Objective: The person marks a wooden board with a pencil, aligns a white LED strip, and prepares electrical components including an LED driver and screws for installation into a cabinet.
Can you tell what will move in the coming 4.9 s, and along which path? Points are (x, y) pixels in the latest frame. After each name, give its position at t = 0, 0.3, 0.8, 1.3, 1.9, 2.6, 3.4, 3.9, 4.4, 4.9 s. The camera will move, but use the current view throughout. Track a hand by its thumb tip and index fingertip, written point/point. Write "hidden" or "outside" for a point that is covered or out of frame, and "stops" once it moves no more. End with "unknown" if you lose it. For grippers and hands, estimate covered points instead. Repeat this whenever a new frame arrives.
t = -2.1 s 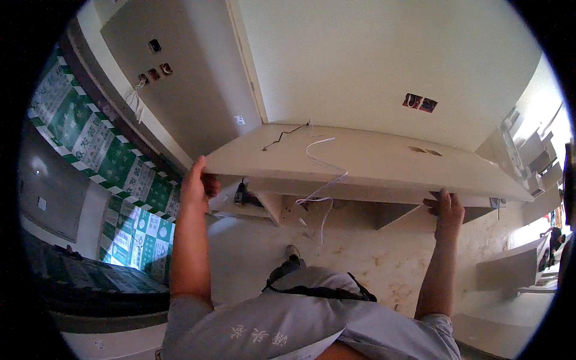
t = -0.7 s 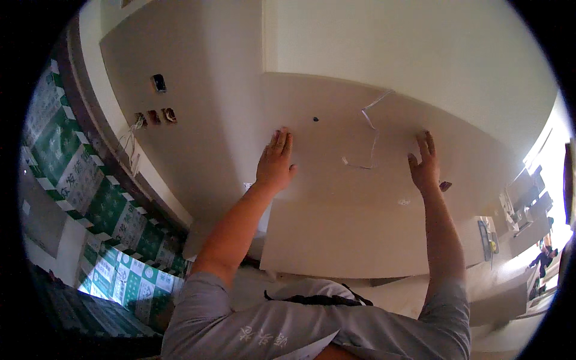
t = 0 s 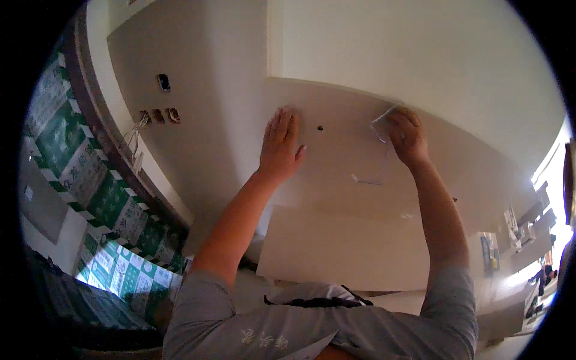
large beige wooden panel with socket cutouts: (392, 162) (378, 156) (375, 157) (380, 161) (411, 177) (411, 180) (404, 173) (404, 170) (404, 173) (409, 180)
left hand: (302, 146)/(296, 116) (309, 131)/(294, 101) (309, 141)/(297, 116) (306, 182)/(295, 164) (285, 173)/(248, 167) (255, 152)/(250, 162) (274, 166)/(256, 170) (293, 153)/(266, 155) (306, 134)/(274, 123) (316, 143)/(287, 134)
right hand: (390, 130)/(391, 118) (392, 131)/(389, 124) (391, 132)/(391, 127) (392, 153)/(391, 141) (376, 164)/(377, 148) (443, 191)/(466, 178) (457, 193)/(478, 185) (460, 189)/(480, 183) (461, 191)/(477, 183) (458, 183)/(480, 174)

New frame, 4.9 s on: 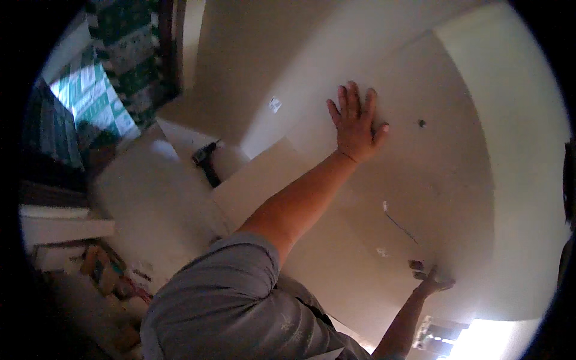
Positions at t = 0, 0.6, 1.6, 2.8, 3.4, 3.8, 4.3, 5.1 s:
large beige wooden panel with socket cutouts: (419, 234) (424, 227) (422, 213) (439, 224) (440, 241) (428, 235) (433, 242) (434, 242)
thin white LED wire: (409, 235) (409, 235) (409, 235) (409, 235) (409, 235) (412, 162) (517, 174) (512, 218)
left hand: (388, 126)/(372, 90) (383, 135)/(371, 96) (377, 141)/(367, 88) (370, 133)/(369, 80) (386, 138)/(397, 80) (384, 137)/(397, 81) (397, 142)/(418, 89) (431, 132)/(463, 104)
right hand: (437, 268)/(456, 280) (440, 269)/(454, 274) (427, 262)/(448, 276) (433, 243)/(468, 250) (440, 237)/(470, 239) (461, 170)/(454, 173) (529, 205)/(524, 198) (518, 235)/(514, 228)

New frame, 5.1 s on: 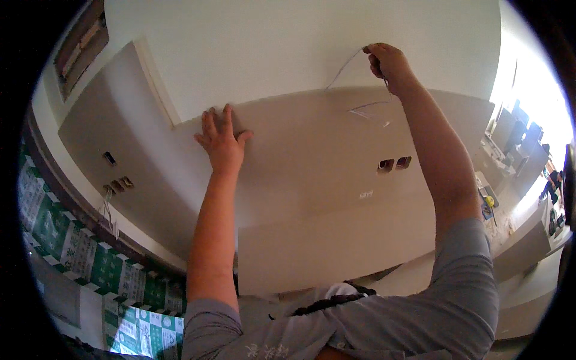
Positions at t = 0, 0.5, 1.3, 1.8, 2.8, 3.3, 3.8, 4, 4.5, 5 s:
large beige wooden panel with socket cutouts: (347, 151) (325, 148) (316, 148) (312, 149) (316, 152) (347, 152) (350, 151) (345, 149) (344, 150) (339, 155)
thin white LED wire: (367, 49) (385, 113) (385, 103) (385, 103) (385, 103) (385, 103) (352, 90) (327, 95) (317, 71) (305, 61)
left hand: (248, 134)/(226, 108) (217, 148)/(186, 146) (220, 146)/(190, 136) (220, 157)/(193, 148) (211, 191)/(196, 161) (215, 195)/(196, 164) (217, 193)/(199, 161) stops
right hand: (369, 49)/(364, 53) (387, 115)/(404, 92) (388, 119)/(403, 102) (391, 118)/(407, 102) (388, 120)/(403, 102) (388, 133)/(398, 114) (341, 87)/(341, 86) (304, 56)/(302, 59) (304, 22)/(297, 28) (291, 27)/(294, 47)

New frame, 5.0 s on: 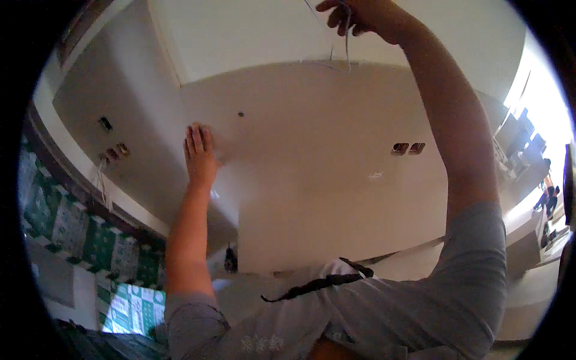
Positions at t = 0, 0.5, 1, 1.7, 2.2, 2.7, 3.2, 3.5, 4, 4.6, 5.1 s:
large beige wooden panel with socket cutouts: (356, 130) (357, 129) (360, 128) (361, 128) (360, 128) (353, 128) (351, 126) (348, 126) (339, 131) (339, 131) (329, 144)
thin white LED wire: (347, 22) (295, 75) (308, 116) stops
left hand: (220, 159)/(206, 127) (221, 159)/(207, 125) (220, 165)/(203, 129) (219, 164)/(203, 129) (220, 165)/(203, 132) (220, 165)/(205, 134) (227, 166)/(213, 144) (250, 175)/(224, 157) (270, 180)/(239, 188) (263, 179)/(241, 191) (271, 182)/(251, 189)
right hand: outside/(328, 9) (345, 44)/(345, 40) (344, 81)/(344, 61) (345, 90)/(343, 67) (345, 91)/(345, 69) (345, 92)/(346, 69) (338, 109)/(340, 85) (335, 117)/(338, 91) (337, 112)/(348, 86) (337, 113)/(347, 84) (350, 105)/(358, 82)

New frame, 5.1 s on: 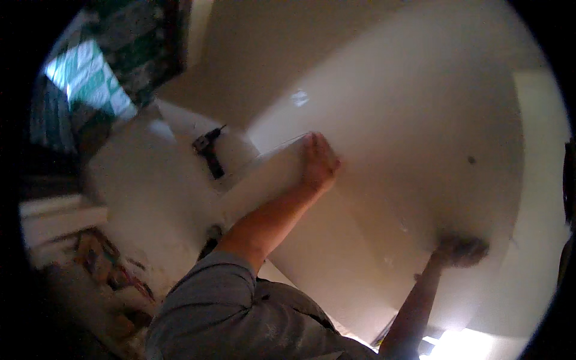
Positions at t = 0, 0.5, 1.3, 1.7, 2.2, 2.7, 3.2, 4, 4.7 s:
large beige wooden panel with socket cutouts: (423, 234) (418, 236) (442, 240) (445, 265) (432, 275) (434, 279) (436, 274) (434, 283) (442, 301)
left hand: (340, 161)/(320, 138) (353, 159)/(332, 133) (341, 157)/(329, 133) (408, 120)/(391, 78) (448, 274)/(476, 264) (452, 262)/(472, 254) (463, 266)/(485, 262) (487, 280)/(507, 275) (491, 270)/(511, 266)
right hand: (461, 240)/(480, 242) (473, 236)/(494, 246) (461, 238)/(482, 242) (449, 236)/(472, 230) (423, 297)/(436, 293) (397, 309)/(409, 305) (377, 309)/(385, 303) (377, 309)/(385, 303) (410, 313)/(411, 313)

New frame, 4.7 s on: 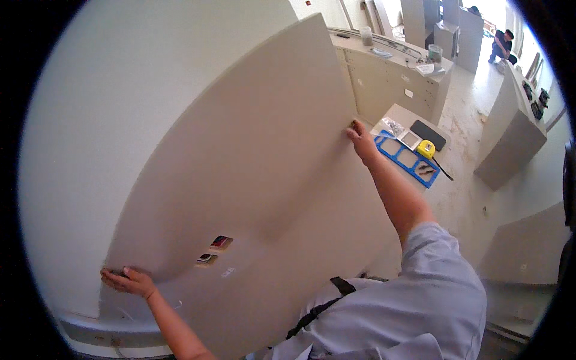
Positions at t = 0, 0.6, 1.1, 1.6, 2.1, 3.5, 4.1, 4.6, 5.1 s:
large beige wooden panel with socket cutouts: (207, 229) (220, 218) (175, 227) (233, 300) (188, 246) (203, 245) (219, 235) (217, 230) (206, 251)
left hand: (122, 268)/(103, 270) (125, 275)/(107, 279) (155, 284)/(168, 280) (173, 285)/(175, 281) (175, 271)/(185, 268) (145, 253)/(123, 246) (159, 236)/(134, 235) (148, 222)/(122, 221) (164, 228)/(127, 225)
right hand: (347, 134)/(355, 123) (345, 180)/(343, 175) (338, 201)/(334, 197) (335, 204)/(328, 200) (329, 209)/(325, 207) (359, 271)/(357, 259) (407, 249)/(406, 242) (418, 176)/(418, 172) (418, 172)/(414, 165)

